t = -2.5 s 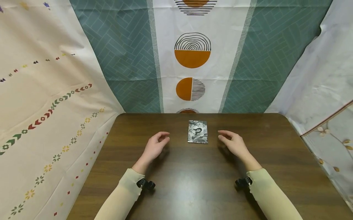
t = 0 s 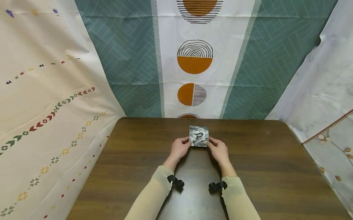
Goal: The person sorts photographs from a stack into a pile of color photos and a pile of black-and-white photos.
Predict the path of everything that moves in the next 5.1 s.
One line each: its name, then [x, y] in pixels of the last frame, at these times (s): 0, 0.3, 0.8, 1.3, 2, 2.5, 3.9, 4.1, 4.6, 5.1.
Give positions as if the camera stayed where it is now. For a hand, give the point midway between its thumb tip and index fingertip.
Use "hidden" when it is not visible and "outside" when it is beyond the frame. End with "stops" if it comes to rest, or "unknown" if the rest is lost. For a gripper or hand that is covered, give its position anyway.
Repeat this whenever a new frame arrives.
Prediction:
black-and-white photo of a reclining woman: [199, 136] [197, 137] [182, 145] [162, 155] [154, 163] [154, 164] [158, 170] stops
left hand: [189, 139] [187, 141] [171, 149] [153, 161] [145, 168] [146, 168] [175, 155] [181, 152] [188, 143] [189, 140]
right hand: [207, 140] [205, 140] [190, 148] [172, 159] [164, 168] [165, 168] [197, 152] [206, 149] [209, 143] [207, 140]

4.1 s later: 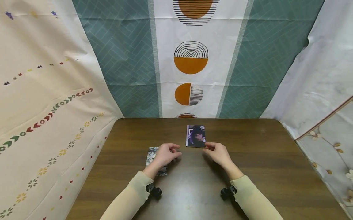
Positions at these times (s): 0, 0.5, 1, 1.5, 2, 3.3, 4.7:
dark purple color portrait photo: [196, 136] [196, 136] [196, 136] [196, 136] [197, 137] [216, 152] [237, 166]
left hand: [179, 151] [186, 142] [187, 139] [187, 139] [187, 138] [203, 156] [222, 171]
right hand: [203, 147] [206, 141] [204, 139] [203, 138] [203, 138] [221, 156] [243, 170]

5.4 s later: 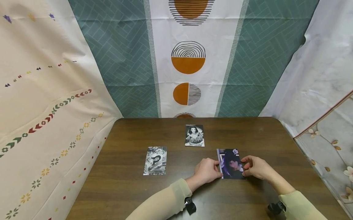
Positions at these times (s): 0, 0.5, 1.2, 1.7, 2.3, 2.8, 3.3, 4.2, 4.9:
dark purple color portrait photo: [231, 164] [227, 163] [219, 161] stops
left hand: [220, 170] [220, 168] [197, 152] [185, 143] [184, 140] stops
right hand: [241, 169] [240, 165] [224, 150] [210, 144] [202, 139] stops

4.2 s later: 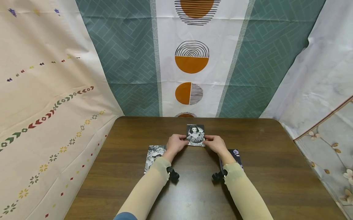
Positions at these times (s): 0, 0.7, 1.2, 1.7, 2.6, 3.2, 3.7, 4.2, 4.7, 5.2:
black-and-white photo of a woman in a ruffled dress: [196, 135] [195, 136] [191, 137] [180, 142] [160, 153] [156, 158] stops
left hand: [186, 139] [185, 139] [180, 140] [170, 144] [150, 155] [145, 161] [146, 161] [146, 160] [146, 159] [148, 155]
right hand: [203, 140] [202, 140] [198, 140] [187, 144] [168, 157] [163, 162] [164, 161] [164, 161] [164, 161] [167, 157]

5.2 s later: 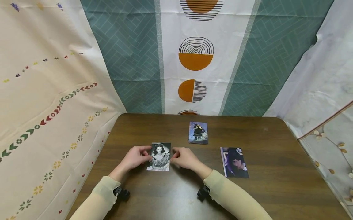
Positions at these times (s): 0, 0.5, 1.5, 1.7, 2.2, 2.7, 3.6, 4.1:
left hand: [150, 153] [164, 149] [187, 143] [189, 141] [189, 136] stops
right hand: [170, 154] [183, 147] [206, 141] [207, 139] [207, 135] stops

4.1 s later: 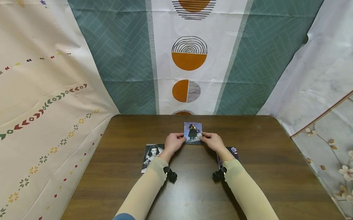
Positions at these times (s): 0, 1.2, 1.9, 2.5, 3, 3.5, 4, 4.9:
blue color photo of dark-clothed figures: [193, 133] [193, 130] [195, 132] [204, 139] [214, 147] [222, 152] [229, 157] [230, 160]
left hand: [183, 136] [184, 134] [187, 135] [195, 142] [204, 150] [212, 154] [218, 159] [218, 162]
right hand: [200, 135] [200, 132] [204, 135] [212, 141] [222, 147] [231, 152] [237, 158] [240, 161]

